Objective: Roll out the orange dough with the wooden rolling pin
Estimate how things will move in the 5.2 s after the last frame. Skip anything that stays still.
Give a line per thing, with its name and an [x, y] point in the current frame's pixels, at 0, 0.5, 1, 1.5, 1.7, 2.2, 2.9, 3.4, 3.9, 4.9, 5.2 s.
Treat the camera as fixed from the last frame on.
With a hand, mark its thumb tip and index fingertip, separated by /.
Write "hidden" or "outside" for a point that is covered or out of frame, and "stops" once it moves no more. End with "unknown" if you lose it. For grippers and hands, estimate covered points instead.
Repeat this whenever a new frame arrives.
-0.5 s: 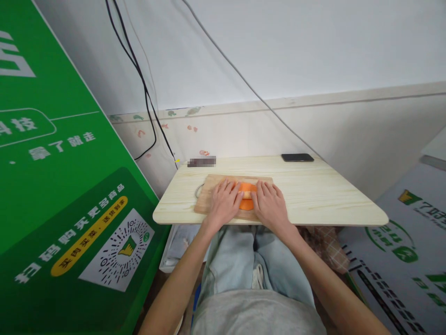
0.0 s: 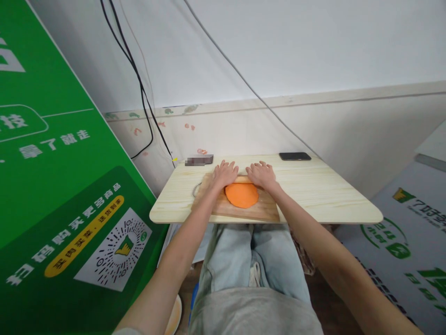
left hand: [236, 168]/[235, 166] [234, 168]/[234, 168] [235, 170]/[236, 172] [235, 169]/[234, 174] stops
right hand: [249, 168]/[251, 172] [251, 170]/[252, 171] [251, 174]/[253, 174] [248, 170]/[248, 169] [248, 170]/[248, 168] [247, 171]/[248, 172] [247, 173]/[249, 174] [246, 177]/[248, 175] [247, 171]/[247, 172] [247, 178]/[251, 175] [249, 171]/[250, 173]

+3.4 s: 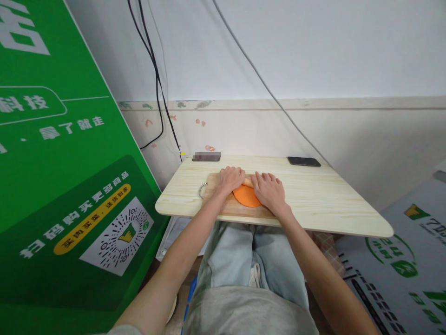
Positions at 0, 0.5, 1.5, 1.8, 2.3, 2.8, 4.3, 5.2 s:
right hand: [254, 178]/[255, 176] [255, 172]/[254, 173] [254, 179]/[258, 176] [257, 172]/[257, 174] [255, 180]/[260, 174] [257, 176]/[259, 173] [254, 187]/[261, 176] [255, 187]/[263, 179]

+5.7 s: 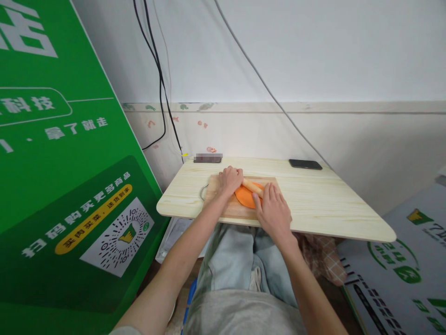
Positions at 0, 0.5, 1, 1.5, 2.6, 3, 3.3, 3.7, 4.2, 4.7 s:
right hand: [255, 193]/[266, 183] [265, 183]/[269, 181] [266, 182]/[271, 181] [259, 190]/[269, 185] [270, 181]/[275, 176] [266, 187]/[269, 185] [267, 187]/[271, 181] [264, 190]/[270, 182] [268, 181]/[271, 173] [267, 181]/[267, 177]

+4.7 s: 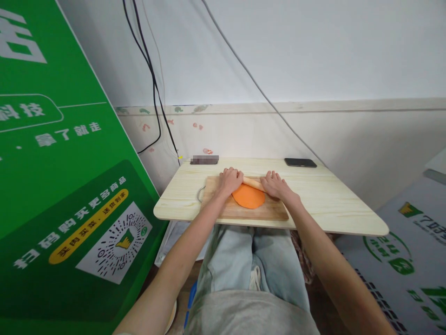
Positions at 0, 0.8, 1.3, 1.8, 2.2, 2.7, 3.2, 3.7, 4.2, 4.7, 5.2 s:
right hand: [264, 180]/[264, 176] [261, 182]/[264, 177] [264, 179]/[263, 178] [252, 187]/[259, 181] [263, 180]/[263, 177] [259, 181]/[263, 178] [255, 187]/[262, 181] [260, 184]/[264, 180] [264, 178]/[266, 178] [263, 176]/[265, 178] [255, 188]/[260, 182]

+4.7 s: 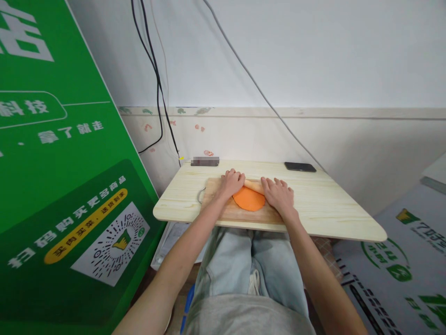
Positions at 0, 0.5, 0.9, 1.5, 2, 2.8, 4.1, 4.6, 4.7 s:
right hand: [263, 180]/[265, 181] [255, 192]/[260, 186] [264, 180]/[266, 183] [254, 197]/[262, 188] [265, 185]/[268, 184] [264, 188]/[269, 187] [258, 199]/[266, 189] [269, 188]/[269, 189] [266, 192]/[268, 191]

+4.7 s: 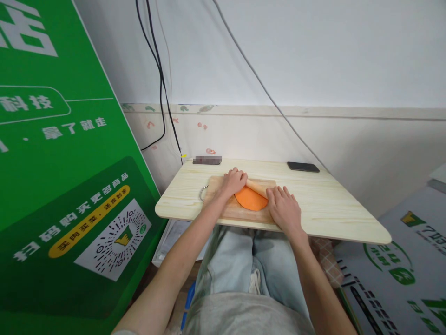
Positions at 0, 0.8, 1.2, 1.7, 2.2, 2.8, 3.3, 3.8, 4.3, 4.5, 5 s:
left hand: [243, 174]/[244, 181] [243, 173]/[244, 180] [244, 173]/[243, 180] [242, 174]/[243, 180] [240, 172]/[241, 179] [237, 166]/[240, 171] [239, 175]/[240, 175] [242, 192]/[237, 185] [242, 182]/[241, 175] [242, 195]/[238, 183] [239, 177]/[236, 174]
right hand: [268, 192]/[270, 190] [265, 197]/[270, 190] [273, 188]/[273, 189] [274, 181]/[272, 177] [264, 195]/[266, 188] [264, 186]/[258, 181] [261, 178]/[259, 176] [263, 183]/[260, 183] stops

